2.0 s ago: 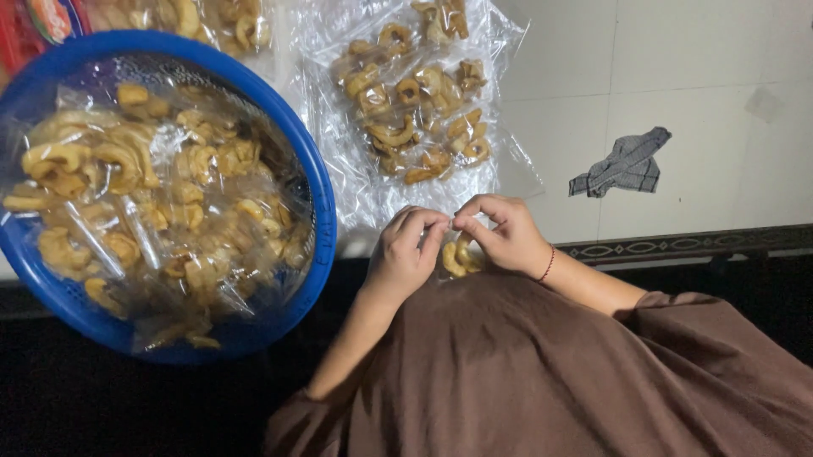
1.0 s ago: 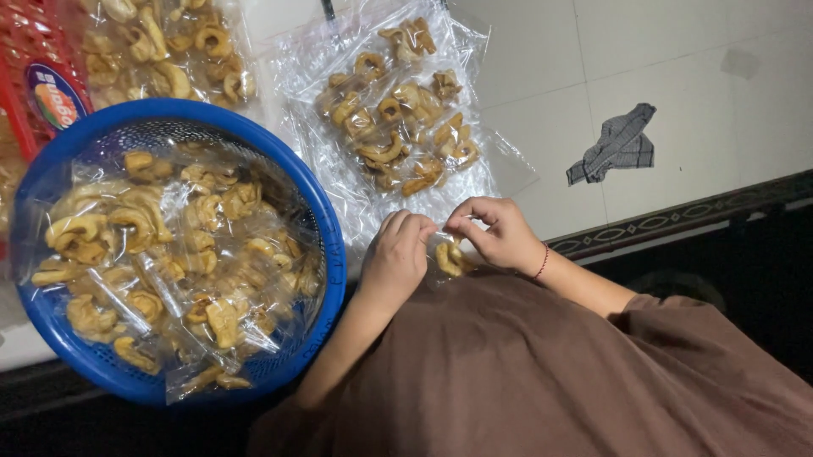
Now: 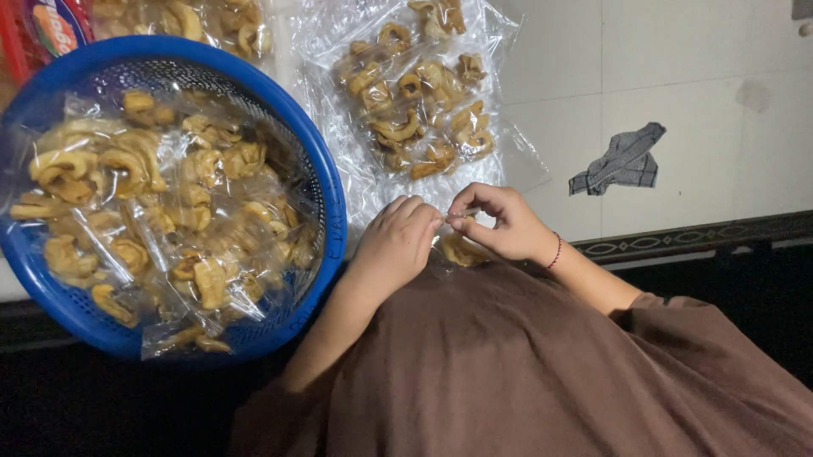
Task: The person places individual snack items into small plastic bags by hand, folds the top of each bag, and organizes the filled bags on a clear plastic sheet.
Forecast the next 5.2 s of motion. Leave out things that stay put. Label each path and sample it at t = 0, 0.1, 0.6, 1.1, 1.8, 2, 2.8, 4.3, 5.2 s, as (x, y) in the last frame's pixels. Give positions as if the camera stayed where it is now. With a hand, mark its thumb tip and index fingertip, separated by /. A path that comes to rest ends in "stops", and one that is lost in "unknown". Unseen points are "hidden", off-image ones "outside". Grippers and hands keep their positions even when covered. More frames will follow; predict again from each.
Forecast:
small clear bag of curled snacks: (462, 248) (461, 248) (454, 243) (456, 243) (465, 237) (457, 237) (454, 225) (456, 168) (430, 117)
large clear bag filled with snack packets: (417, 95) (417, 95) (417, 95) (417, 95) (417, 95) (417, 95) (417, 95) (417, 95) (386, 99)
left hand: (436, 222)/(434, 226) (434, 222)/(432, 224) (444, 237)/(444, 234) (439, 220)/(434, 223) (446, 226)/(449, 224) (441, 238)/(442, 242) (440, 212)/(440, 208) (445, 203)/(444, 188) (445, 206)/(446, 197)
right hand: (451, 222)/(450, 212) (450, 218)/(447, 211) (449, 223)/(451, 235) (447, 208)/(453, 218) (458, 224)/(455, 218) (449, 236)/(449, 233) (453, 224)/(447, 200) (438, 178)/(470, 136) (424, 130)/(451, 87)

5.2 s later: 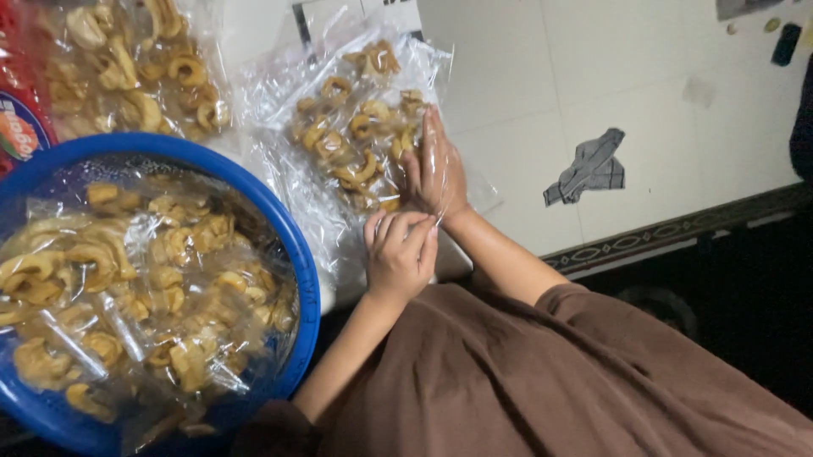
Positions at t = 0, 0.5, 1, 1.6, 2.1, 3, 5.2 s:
small clear bag of curled snacks: (409, 142) (413, 126) (438, 135) (438, 135) (438, 135) (442, 136) hidden
large clear bag filled with snack packets: (362, 131) (360, 123) (375, 110) (375, 110) (389, 114) (387, 123) hidden
left hand: (435, 229)/(435, 219) (435, 226)/(433, 216) (424, 219)/(416, 186) (444, 163)/(434, 128) (379, 219)/(394, 201) (370, 213)/(385, 215) (331, 322)/(322, 296)
right hand: (405, 155)/(426, 111) (406, 164)/(403, 123) (473, 252)/(468, 243) (438, 174)/(433, 129) (485, 128)/(485, 115) (495, 137)/(491, 146) unknown

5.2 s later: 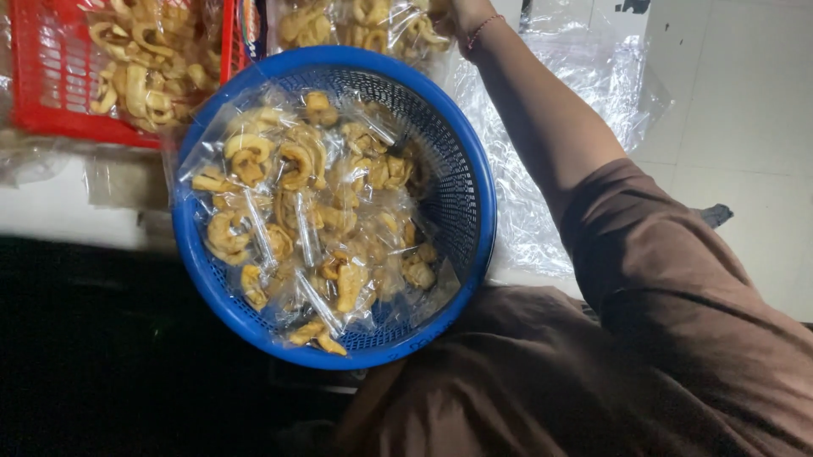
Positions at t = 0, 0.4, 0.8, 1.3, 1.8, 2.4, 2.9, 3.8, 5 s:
large empty clear plastic bag: hidden hidden (553, 137) (553, 137) (538, 156) (681, 185) (667, 189) (616, 172) (641, 157)
left hand: (437, 314)/(434, 287) (404, 373)/(400, 340) (406, 367)/(414, 351) (479, 303)/(487, 285) (487, 283)/(486, 247) (518, 287)/(525, 282) (576, 269)/(541, 222) (498, 208)/(477, 201) (652, 128)/(647, 96)

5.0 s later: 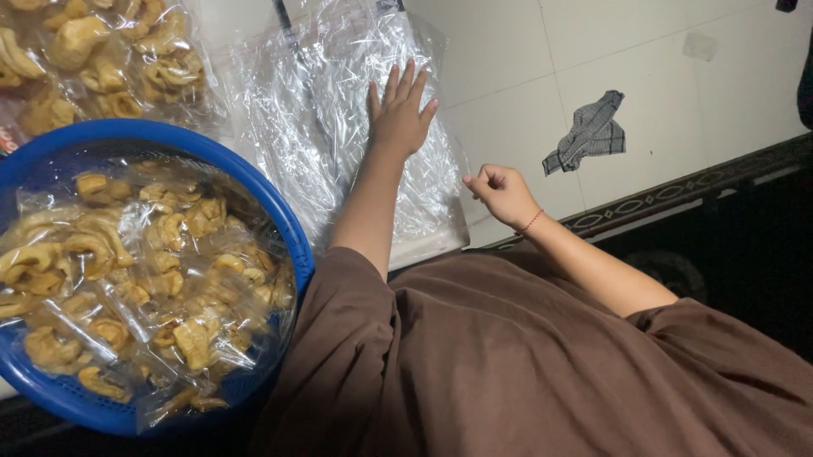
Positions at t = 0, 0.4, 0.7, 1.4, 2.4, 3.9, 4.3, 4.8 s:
large empty clear plastic bag: (400, 146) (391, 157) (397, 147) (344, 152) (348, 118) stops
small clear bag of snack pieces: hidden hidden hidden hidden hidden (95, 220) (264, 210) (399, 219)
left hand: (435, 98)/(422, 68) (434, 100)/(421, 63) (350, 180)/(308, 168) (343, 209)/(323, 203) (331, 220)/(356, 222) (56, 242)/(43, 232) (327, 246)/(299, 200) (383, 203)/(375, 192)
right hand: (470, 171)/(488, 191) (455, 125)/(450, 133) (458, 129)/(452, 134) (336, 142)/(326, 136) (368, 132)/(374, 95) (371, 170)/(369, 125) (348, 228)/(346, 156) (400, 188)/(397, 186)

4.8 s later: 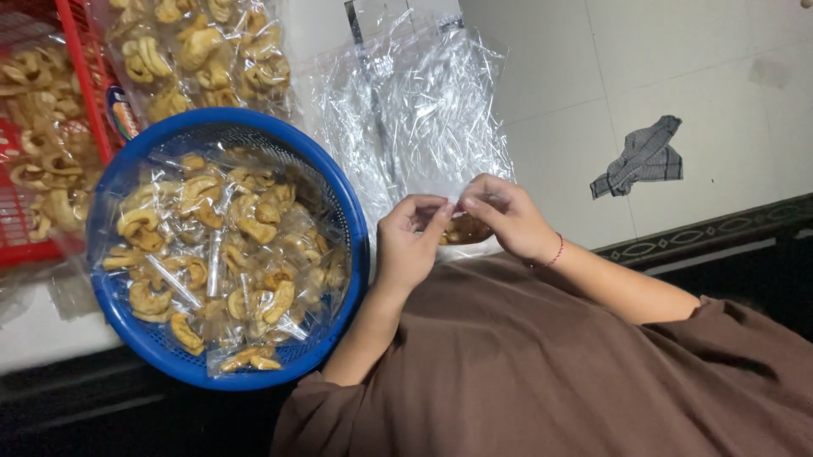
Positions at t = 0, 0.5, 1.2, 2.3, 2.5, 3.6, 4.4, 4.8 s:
small clear bag of snack pieces: (464, 226) (456, 230) (456, 216) (452, 223) (453, 224) (452, 232) (445, 237) (438, 234)
left hand: (451, 209)/(444, 199) (438, 205)/(438, 196) (440, 208)/(437, 199) (439, 214)/(441, 212) (439, 214)/(440, 209) (437, 217)/(445, 218) (435, 230)/(436, 230) (431, 225)/(434, 226)
right hand: (466, 197)/(463, 196) (470, 197)/(462, 182) (470, 204)/(469, 191) (460, 207)/(461, 204) (463, 211)/(465, 208) (452, 223)/(451, 218) (446, 226)/(447, 228) (445, 225)/(444, 221)

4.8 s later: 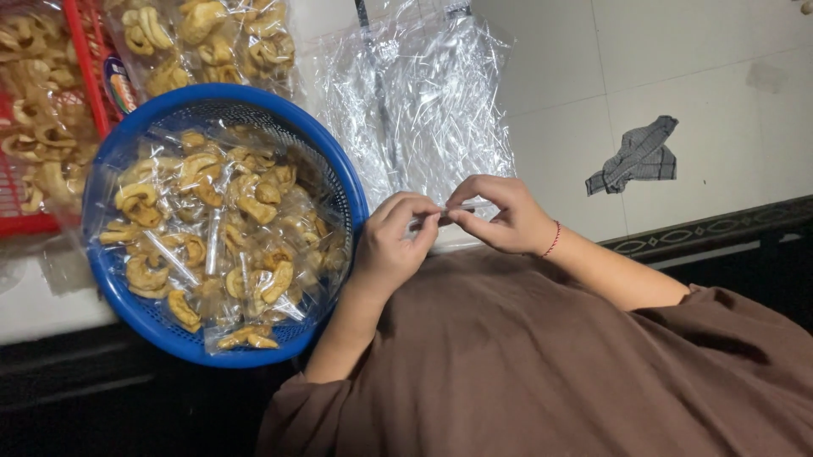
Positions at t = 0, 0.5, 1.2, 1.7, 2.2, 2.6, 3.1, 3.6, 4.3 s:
small clear bag of snack pieces: (442, 220) (448, 226) (455, 225) (460, 225) (452, 221) (454, 228) (459, 228) (460, 226) (450, 224)
left hand: (435, 211)/(439, 212) (438, 219)/(441, 214) (448, 207)/(448, 208) (451, 217)/(451, 215) (442, 218)/(441, 216) (450, 224)/(445, 222) (445, 218)/(448, 217) (447, 220)/(448, 216) (441, 210)/(442, 211)
right hand: (450, 211)/(449, 207) (454, 219)/(450, 221) (453, 209)/(453, 200) (464, 208)/(461, 216) (455, 214)/(453, 213) (461, 213)/(456, 223) (461, 214)/(456, 217) (459, 214)/(455, 200) (451, 208)/(450, 206)

